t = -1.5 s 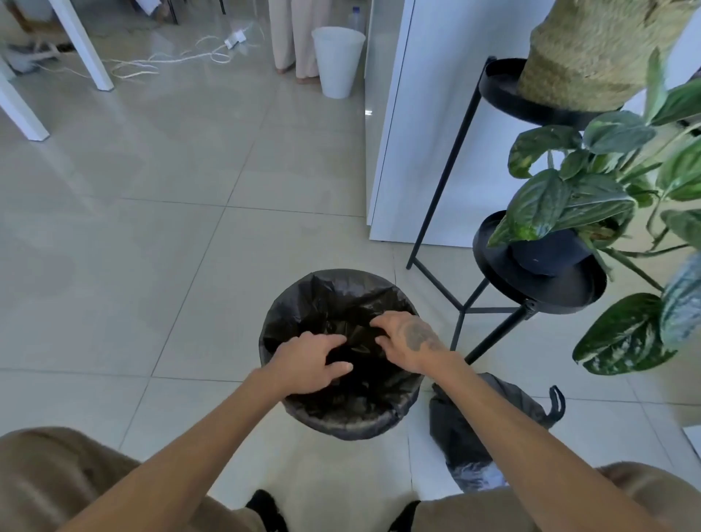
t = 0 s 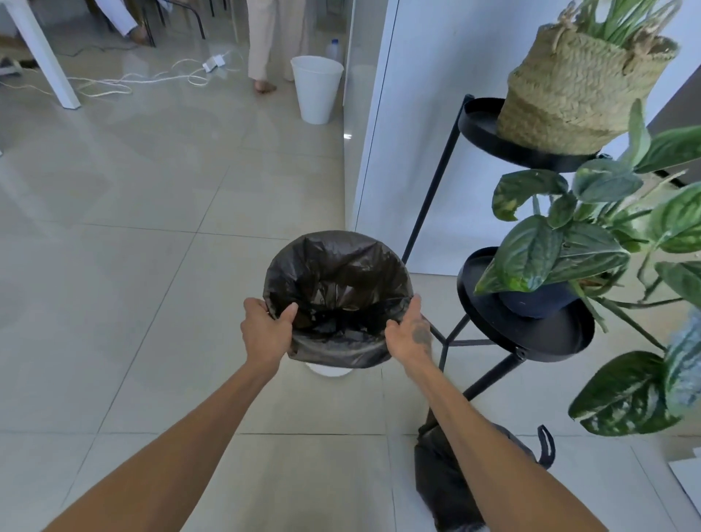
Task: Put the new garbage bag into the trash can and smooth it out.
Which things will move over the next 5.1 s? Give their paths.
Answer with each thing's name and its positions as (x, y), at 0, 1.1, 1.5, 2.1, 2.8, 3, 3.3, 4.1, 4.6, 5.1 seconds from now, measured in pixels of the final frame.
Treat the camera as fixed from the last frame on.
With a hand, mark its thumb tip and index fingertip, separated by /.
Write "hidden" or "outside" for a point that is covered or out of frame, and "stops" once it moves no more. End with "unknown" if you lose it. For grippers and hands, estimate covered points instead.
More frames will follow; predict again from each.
white trash can with black liner: (337, 302) (332, 282) (332, 282) (332, 282) (332, 282) (332, 282) (332, 282) hidden hidden hidden
tied full black garbage bag: (460, 479) (460, 479) (460, 479) (469, 485) outside hidden hidden hidden hidden hidden
left hand: (293, 305)/(269, 313) (430, 429)/(434, 440) (506, 494)/(517, 500) (455, 465)/(464, 443) outside unknown
right hand: (396, 321)/(421, 292) (506, 478)/(508, 473) outside (545, 495)/(535, 436) outside unknown

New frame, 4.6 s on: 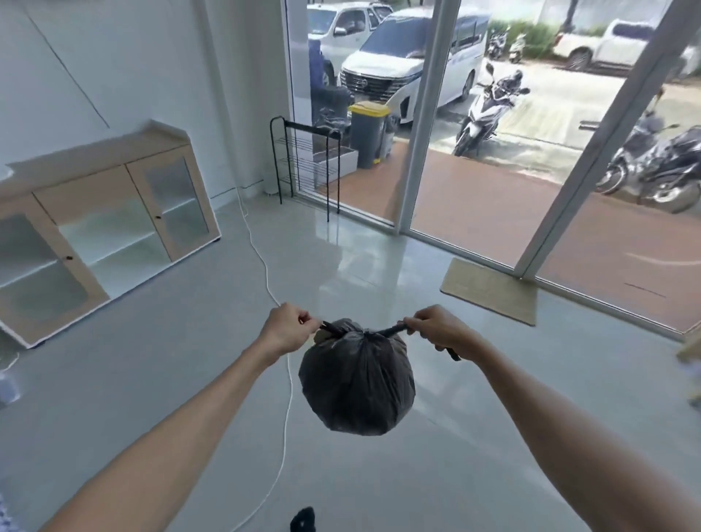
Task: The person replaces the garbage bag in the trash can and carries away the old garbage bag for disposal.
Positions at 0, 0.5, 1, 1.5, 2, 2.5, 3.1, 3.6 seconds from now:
tied full black garbage bag: (357, 377) (389, 244) (391, 197) (391, 164) (395, 162) (395, 175) (392, 208) (393, 214)
left hand: (318, 321)/(309, 337) (374, 206)/(364, 218) (383, 170)/(383, 173) (387, 140)/(384, 145) (388, 149)/(389, 149) (388, 162)/(388, 165) (387, 200)/(388, 200) (386, 208)/(386, 206)
right hand: (406, 319)/(412, 338) (430, 216)/(431, 231) (421, 173)/(421, 180) (420, 146)/(418, 152) (415, 153)/(415, 154) (414, 168)/(411, 168) (405, 203)/(403, 206) (405, 209)/(405, 208)

